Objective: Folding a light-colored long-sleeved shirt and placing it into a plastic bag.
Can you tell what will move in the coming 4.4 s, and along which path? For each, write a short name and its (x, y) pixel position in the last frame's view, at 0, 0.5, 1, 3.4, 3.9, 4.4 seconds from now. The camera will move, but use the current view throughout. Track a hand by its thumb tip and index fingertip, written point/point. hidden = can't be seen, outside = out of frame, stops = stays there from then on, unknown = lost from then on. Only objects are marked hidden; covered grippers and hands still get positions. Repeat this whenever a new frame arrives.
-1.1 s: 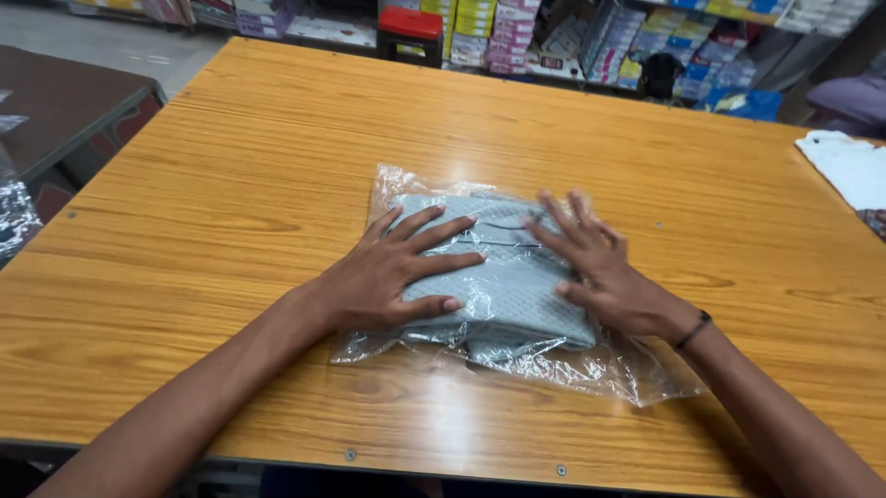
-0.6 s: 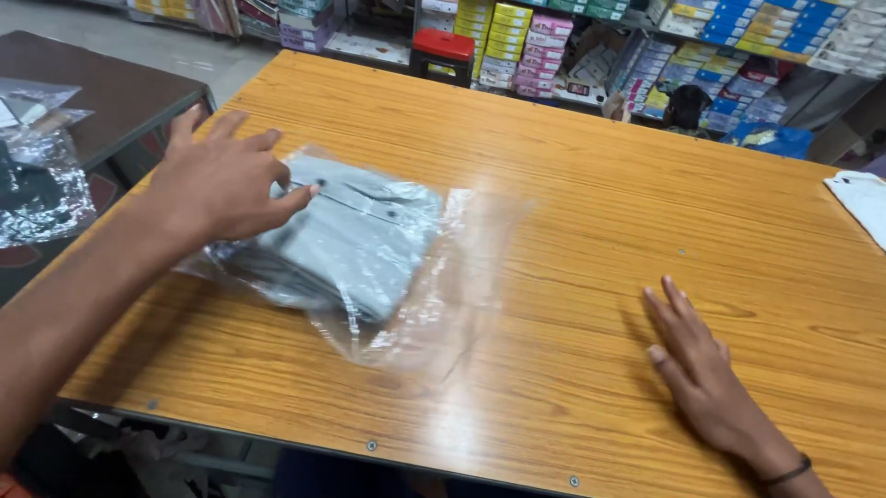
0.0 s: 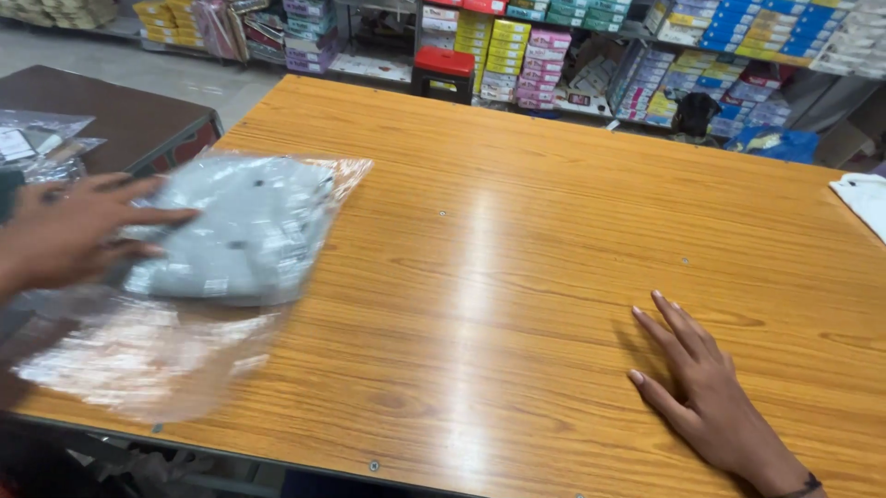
folded light grey shirt in clear plastic bag: (221, 242) (175, 219) (218, 209) (307, 151) stops
left hand: (165, 251)/(197, 217) (253, 267)/(227, 211) (246, 259)/(229, 230) unknown
right hand: (635, 380)/(638, 312) (681, 379)/(693, 327) unknown

